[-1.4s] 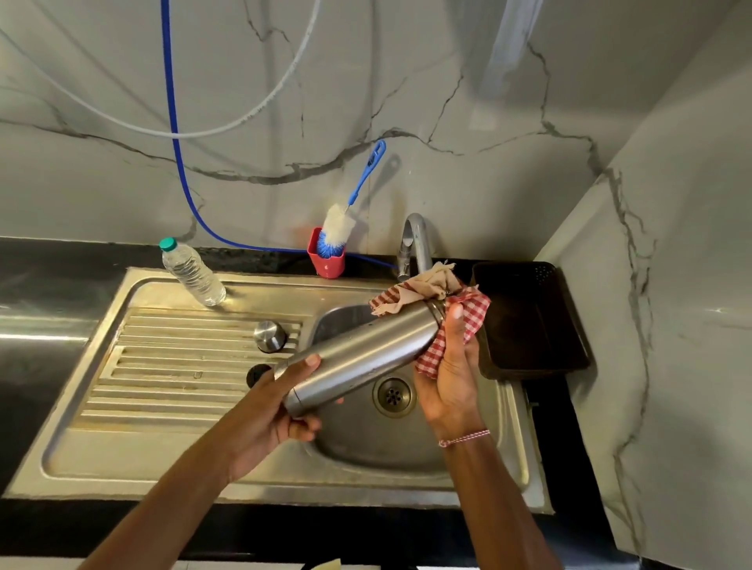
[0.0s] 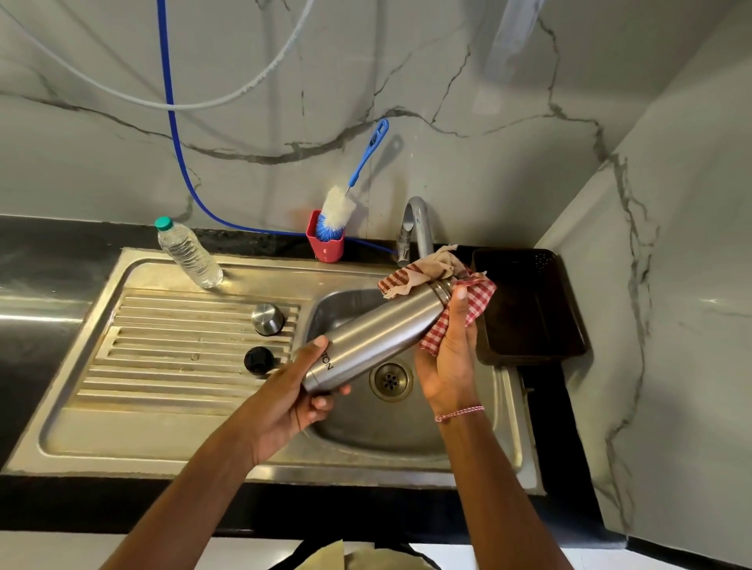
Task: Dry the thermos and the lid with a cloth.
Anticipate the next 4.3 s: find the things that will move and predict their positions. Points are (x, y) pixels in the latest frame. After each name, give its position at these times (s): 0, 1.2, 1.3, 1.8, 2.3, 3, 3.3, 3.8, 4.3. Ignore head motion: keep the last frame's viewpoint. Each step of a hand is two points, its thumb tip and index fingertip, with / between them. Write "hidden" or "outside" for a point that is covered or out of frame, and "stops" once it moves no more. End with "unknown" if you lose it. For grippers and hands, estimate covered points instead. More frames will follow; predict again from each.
stainless steel thermos: (378, 336) (397, 320) (392, 319) (396, 321) (393, 311) (391, 320) (387, 320) (383, 319) (363, 330)
red and white checkered cloth: (447, 294) (418, 322) (417, 320) (406, 329) (406, 321) (383, 339) (380, 344) (380, 349) (374, 356)
left hand: (329, 340)/(344, 355) (368, 369)/(335, 323) (343, 360)/(327, 324) (360, 366)/(332, 324) (350, 357)/(340, 326) (351, 375)/(328, 331) (320, 370)/(318, 342) (360, 399)/(322, 359) (313, 344)/(331, 339)
right hand: (450, 294)/(439, 288) (418, 308)/(406, 298) (415, 309)/(406, 297) (404, 315)/(398, 307) (402, 309)/(396, 298) (377, 324)/(369, 323) (371, 336)/(374, 328) (367, 341)/(365, 334) (355, 344)/(350, 340)

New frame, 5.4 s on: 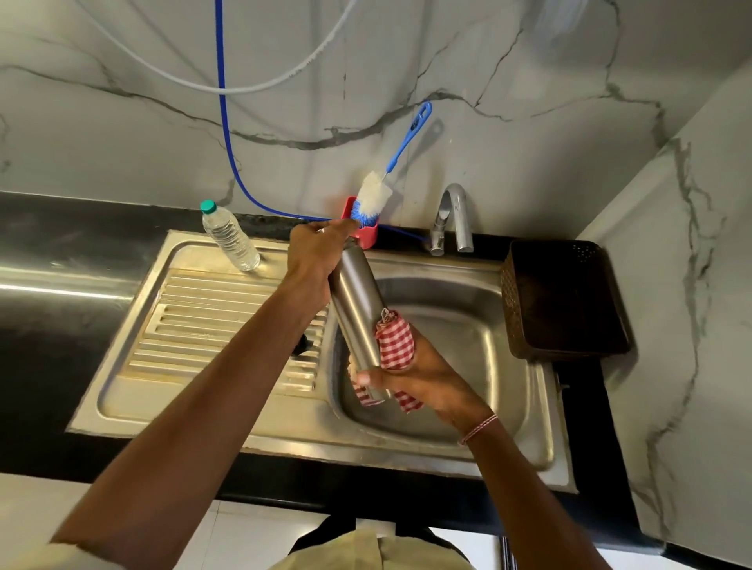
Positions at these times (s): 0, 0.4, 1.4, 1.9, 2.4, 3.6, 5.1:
stainless steel thermos: (358, 308) (376, 311) (365, 307) (370, 304) (380, 299) (253, 263) (229, 300)
red and white checkered cloth: (390, 356) (400, 365) (395, 356) (404, 355) (424, 351) (352, 345) (337, 302)
left hand: (362, 224)/(355, 234) (383, 221)/(380, 229) (371, 241)/(364, 245) (376, 229)/(370, 238) (373, 241)/(365, 249) (226, 187)/(225, 206) (302, 299)/(308, 287)
right hand: (358, 379)/(371, 333) (395, 379)/(386, 345) (356, 382)/(394, 330) (382, 359)/(385, 335) (435, 323)/(423, 333) (370, 319)/(360, 324) (376, 286)/(355, 289)

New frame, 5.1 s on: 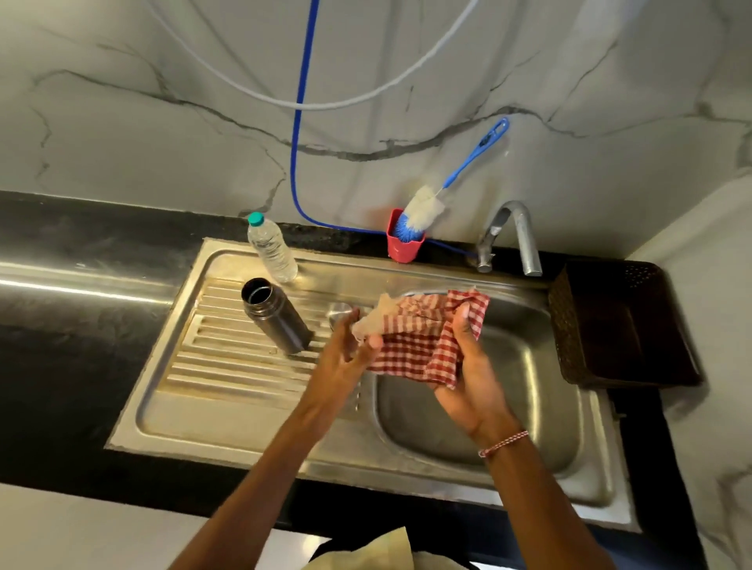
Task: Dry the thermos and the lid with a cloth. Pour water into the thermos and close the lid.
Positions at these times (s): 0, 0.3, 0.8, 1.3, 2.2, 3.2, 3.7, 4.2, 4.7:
red and white checkered cloth: (421, 336) (439, 351) (434, 385) (470, 402) (558, 368) (590, 320) (601, 323) stops
left hand: (386, 333)/(377, 313) (439, 344)/(437, 330) (423, 339)/(421, 346) (471, 374)/(477, 379) (572, 348)/(560, 359) (614, 308)/(619, 301) (420, 335)/(426, 330) (234, 280)/(246, 282) (250, 235)/(255, 202)
right hand: (452, 316)/(421, 315) (501, 341)/(462, 335) (496, 409)/(480, 405) (542, 397)/(539, 406) (621, 358)/(610, 349) (630, 299)/(640, 281) (487, 341)/(486, 329) (354, 309)/(350, 301) (265, 255)/(264, 216)

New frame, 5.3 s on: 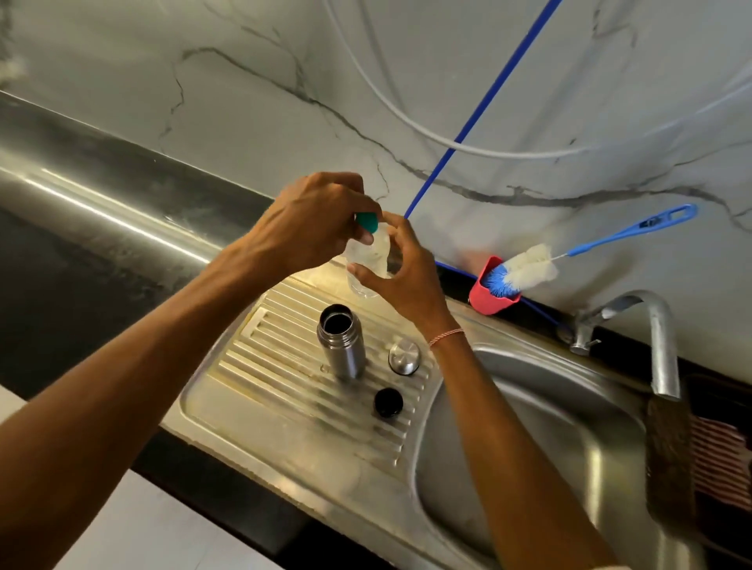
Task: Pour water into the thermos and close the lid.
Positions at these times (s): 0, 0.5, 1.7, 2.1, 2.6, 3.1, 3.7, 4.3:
stainless steel thermos: (342, 342) (342, 342) (342, 342) (342, 342) (342, 342) (346, 331) (545, 414) (545, 422)
clear plastic water bottle: (368, 259) (478, 348) (511, 481) (470, 482) (475, 468) (532, 464) outside outside
teal bottle cap: (367, 222) (530, 308) (393, 513) (348, 485) (340, 518) (340, 518) hidden hidden
left hand: (369, 220)/(382, 201) (516, 300)/(520, 275) (386, 499)/(383, 471) (348, 480)/(352, 461) (354, 384)/(291, 332) (379, 335)/(346, 301) (621, 465)/(597, 375) (629, 483)/(586, 365)
right hand: (351, 263)/(379, 217) (451, 343)/(473, 306) (490, 485)/(529, 462) (440, 488)/(472, 463) (443, 469)/(474, 442) (500, 457)/(540, 429) outside (726, 505)/outside

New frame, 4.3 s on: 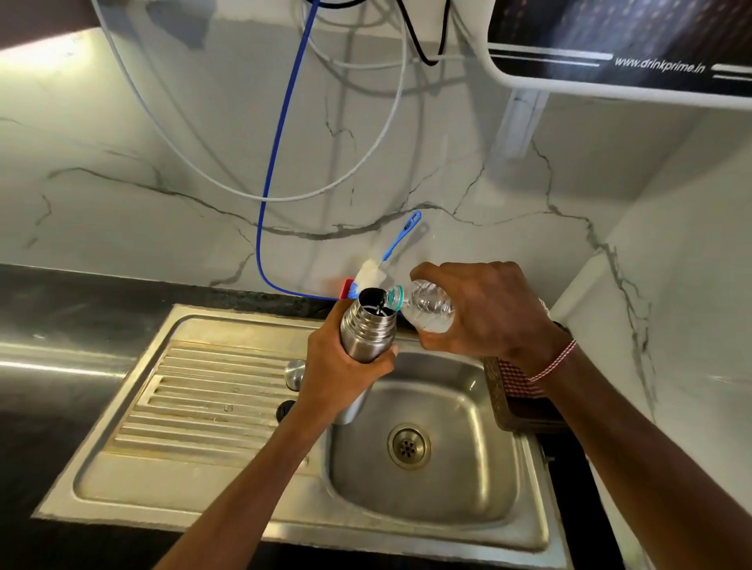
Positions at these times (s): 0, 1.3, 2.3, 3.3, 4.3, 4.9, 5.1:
stainless steel thermos: (362, 348) (355, 359) stops
clear plastic water bottle: (456, 308) (467, 294) (468, 280) (474, 276) stops
left hand: (396, 353)/(359, 297) (399, 361)/(363, 318) (393, 358)/(358, 317) (393, 362)/(358, 322) (395, 359)/(359, 319) stops
right hand: (416, 330)/(416, 275) (430, 318)/(423, 258) (438, 311)/(423, 247) (438, 301)/(427, 240) (435, 298)/(426, 240) stops

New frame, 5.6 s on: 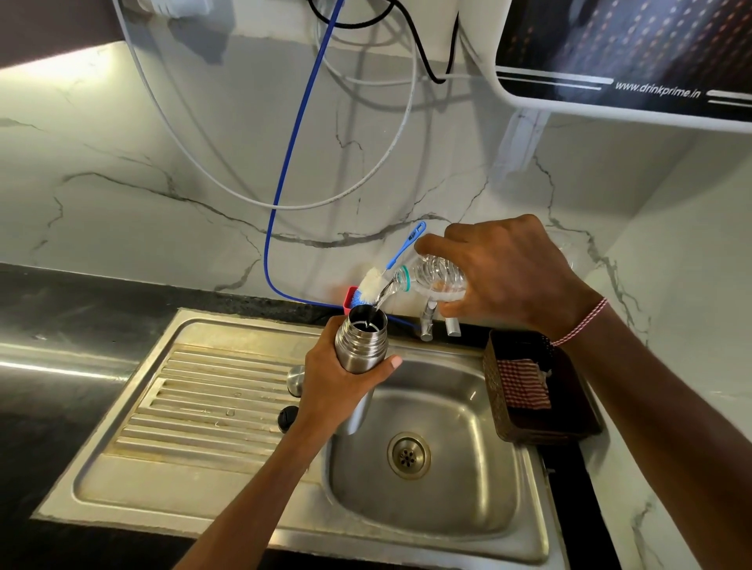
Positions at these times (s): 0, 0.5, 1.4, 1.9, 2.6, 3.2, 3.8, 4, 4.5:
stainless steel thermos: (357, 360) (358, 360) (356, 361) (357, 362) (358, 366) (357, 373) (355, 385) stops
left hand: (400, 362)/(367, 323) (400, 361)/(368, 325) (400, 363)/(366, 322) (400, 363)/(364, 324) (399, 369)/(365, 327) (398, 378)/(366, 335) (397, 390)/(364, 350) stops
right hand: (438, 301)/(429, 244) (443, 299)/(431, 241) (439, 301)/(426, 245) (444, 300)/(429, 242) (440, 300)/(427, 248) (435, 310)/(421, 259) (429, 314)/(409, 272) (436, 316)/(407, 273) (441, 291)/(398, 280)

